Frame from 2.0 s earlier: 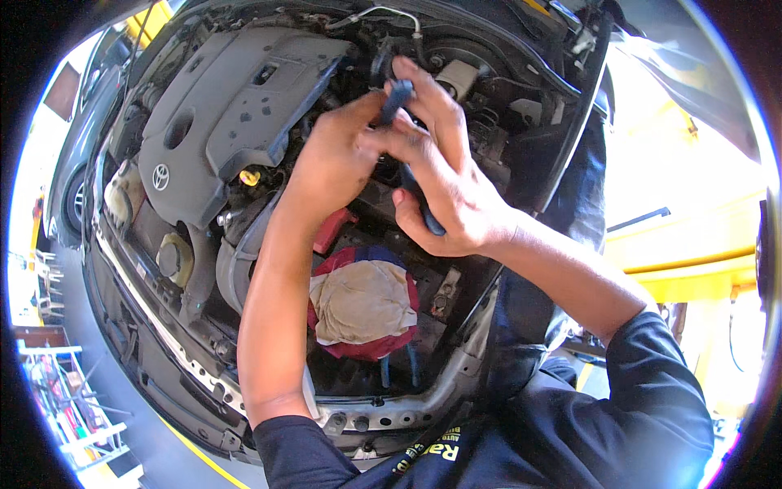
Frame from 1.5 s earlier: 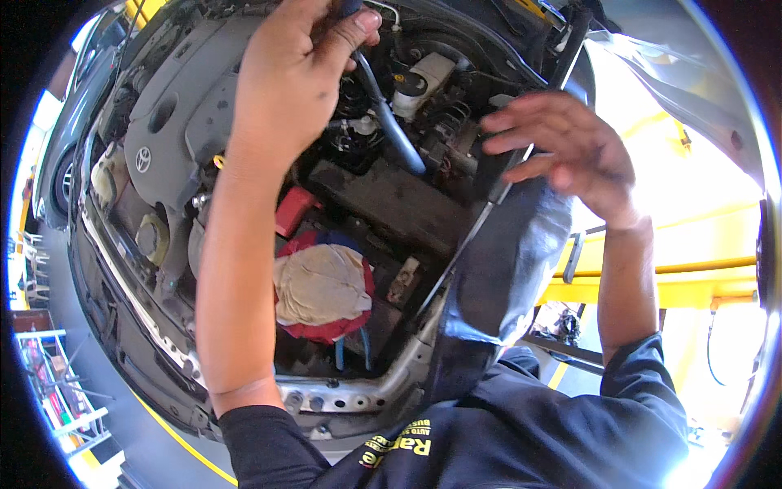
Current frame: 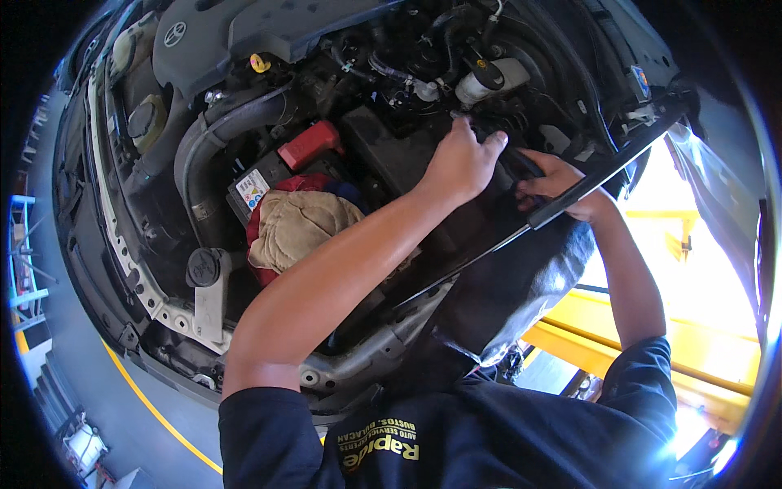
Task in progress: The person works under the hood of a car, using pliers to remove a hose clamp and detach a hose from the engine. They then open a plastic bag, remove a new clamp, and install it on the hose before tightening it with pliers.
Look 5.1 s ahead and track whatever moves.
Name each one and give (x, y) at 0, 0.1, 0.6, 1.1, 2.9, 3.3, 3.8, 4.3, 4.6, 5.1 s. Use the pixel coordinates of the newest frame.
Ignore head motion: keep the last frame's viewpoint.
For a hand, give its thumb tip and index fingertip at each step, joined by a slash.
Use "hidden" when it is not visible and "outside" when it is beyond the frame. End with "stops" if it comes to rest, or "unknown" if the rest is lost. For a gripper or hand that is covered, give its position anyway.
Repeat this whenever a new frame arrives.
blue-handled slip-joint pliers: (491, 149) (491, 144) (479, 136) (478, 134) (500, 121) (452, 161) (296, 217) (302, 266) (300, 276) (300, 276)
left hand: (499, 134)/(474, 117) (499, 127)/(476, 128) (490, 130)/(483, 134) (485, 125)/(479, 128) (475, 97)/(484, 120) (465, 131)/(467, 142) (313, 204)/(307, 186) (311, 264)/(298, 232) (310, 218)/(291, 202) (374, 93)/(369, 69)
right hand: (516, 184)/(509, 156) (510, 175)/(506, 150) (507, 185)/(499, 156) (511, 192)/(494, 162) (568, 111)/(495, 137) (510, 142)/(483, 161) (468, 83)/(464, 82) (342, 10)/(348, 34) (340, 15)/(354, 47) (352, 7)/(351, 42)

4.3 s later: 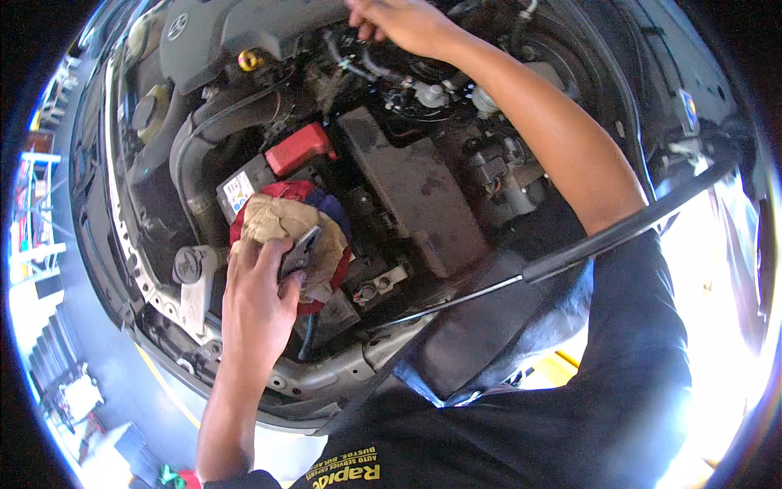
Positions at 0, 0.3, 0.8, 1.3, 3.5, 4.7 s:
left hand: (292, 273)/(280, 240) (293, 228)/(276, 208) (382, 92)/(380, 63) (387, 89)/(385, 63) (383, 415)/(370, 409) (370, 423)/(359, 414)
right hand: outside/(358, 25) (340, 6)/(364, 40) stops

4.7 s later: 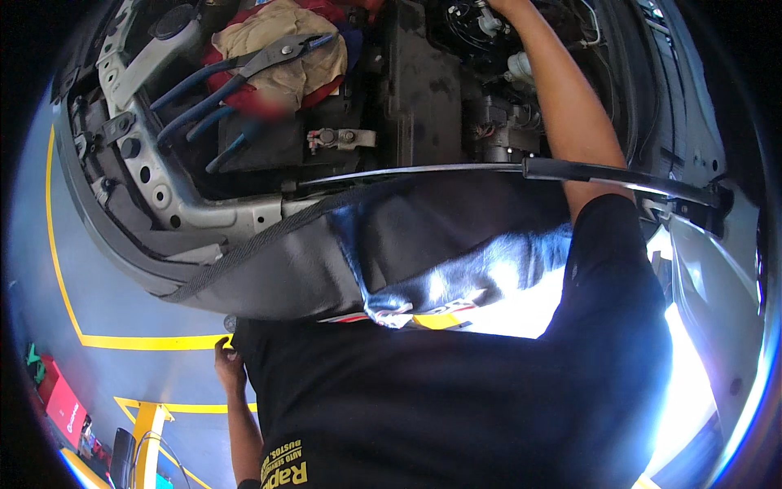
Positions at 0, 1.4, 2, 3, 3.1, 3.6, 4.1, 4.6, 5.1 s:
clear plastic bag: hidden (129, 225) (80, 340) outside outside (404, 22) (194, 16) (297, 109) (415, 90)
left hand: (234, 354)/(225, 339) (52, 213)/(82, 189) unknown
right hand: outside (573, 212)/(580, 178) (129, 422)/(134, 297) unknown

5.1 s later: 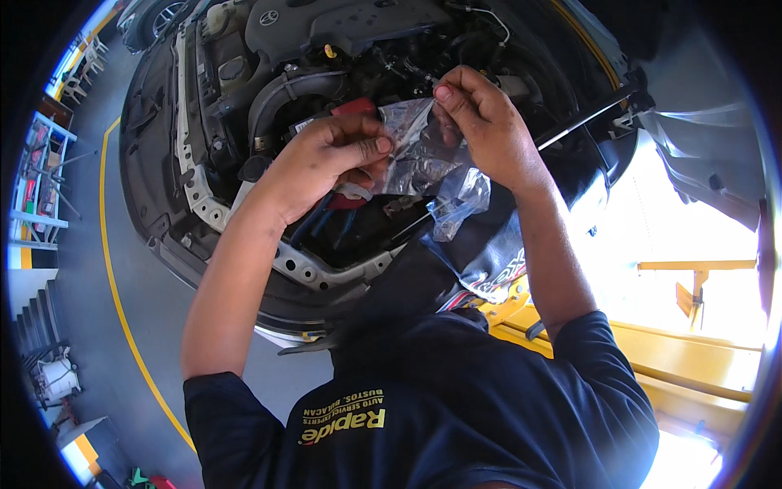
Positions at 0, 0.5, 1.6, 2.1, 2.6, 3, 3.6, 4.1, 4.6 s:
clear plastic bag: (428, 165) (430, 142) (408, 121) (415, 127) (377, 70) (322, 68) (335, 89) (349, 93) (360, 84)
left hand: (390, 144)/(389, 149) (403, 106)/(402, 121) (411, 66)/(420, 87) (414, 90)/(414, 101) (340, 12)/(336, 13) (379, 59)/(377, 58) (388, 65)/(385, 63) (398, 73)/(396, 68) (405, 75)/(400, 72)
right hand: (438, 91)/(435, 101) (434, 86)/(448, 81) (403, 121)/(416, 111) (422, 123)/(429, 117) (433, 36)/(451, 41) (470, 39)/(482, 42) (427, 64)/(431, 67) (445, 57)/(443, 60) (456, 68)/(445, 70)

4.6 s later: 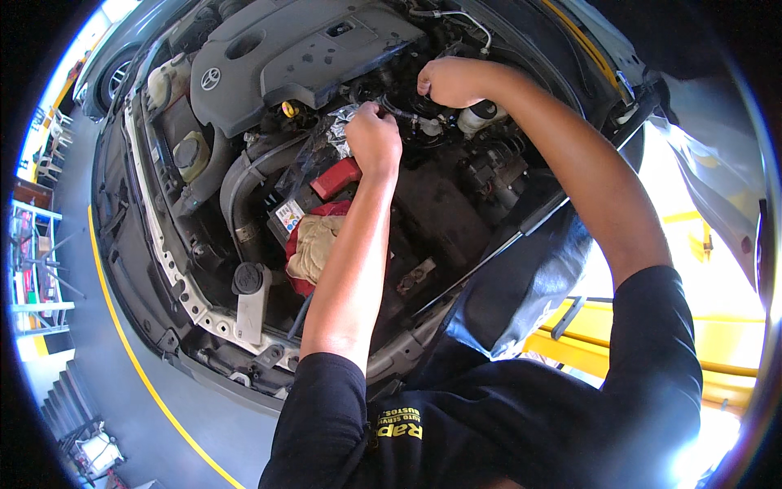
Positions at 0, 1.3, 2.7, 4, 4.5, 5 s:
clear plastic bag: (335, 134) (333, 140) (353, 129) (346, 134) (352, 139) (354, 136)
left hand: (384, 113)/(377, 109) (390, 105)/(387, 106) (388, 94)/(397, 100) (383, 105)/(385, 102) (406, 120)/(397, 116) (401, 115)/(389, 115)
right hand: (441, 94)/(427, 95) (368, 77)/(387, 92) (376, 60)/(392, 83) (371, 66)/(385, 83) (364, 71)/(382, 89) (371, 69)/(387, 86)

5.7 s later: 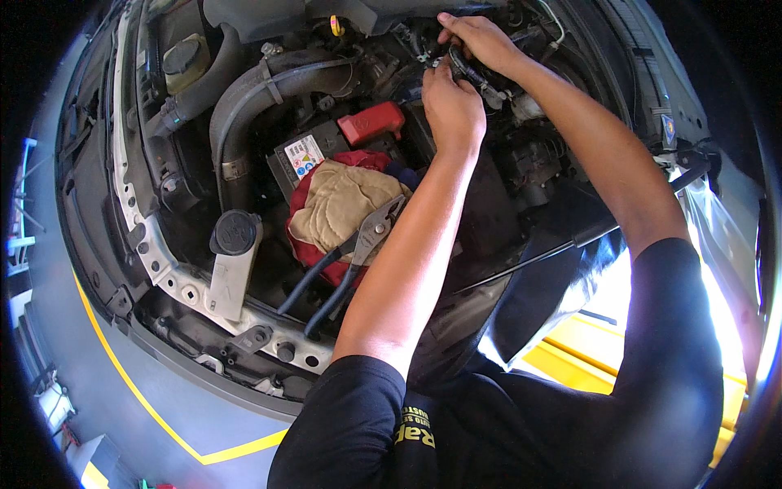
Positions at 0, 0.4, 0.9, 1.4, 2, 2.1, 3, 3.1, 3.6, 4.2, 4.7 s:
clear plastic bag: (401, 81) (400, 83) (400, 83) (439, 56) (481, 395) (490, 396) (426, 84) (421, 88) (409, 94) (357, 80) (403, 94)
left hand: (454, 74)/(449, 67) (466, 84)/(460, 78) (452, 76)/(448, 72) (423, 31)/(417, 36) (416, 380)/(439, 418) (415, 370)/(447, 402) (403, 61)/(395, 54) (401, 61)/(395, 59) (419, 55)/(409, 50) (416, 56)/(407, 53) (421, 63)/(419, 58)
right hand: (441, 18)/(445, 40) (438, 20)/(444, 42) (436, 19)/(442, 41) (444, 27)/(446, 54) (515, 377)/(543, 358) (516, 367)/(554, 350) (461, 72)/(465, 73) (455, 78)/(455, 77) (459, 129)/(463, 130) (395, 95)/(390, 111) (416, 113)/(417, 110)

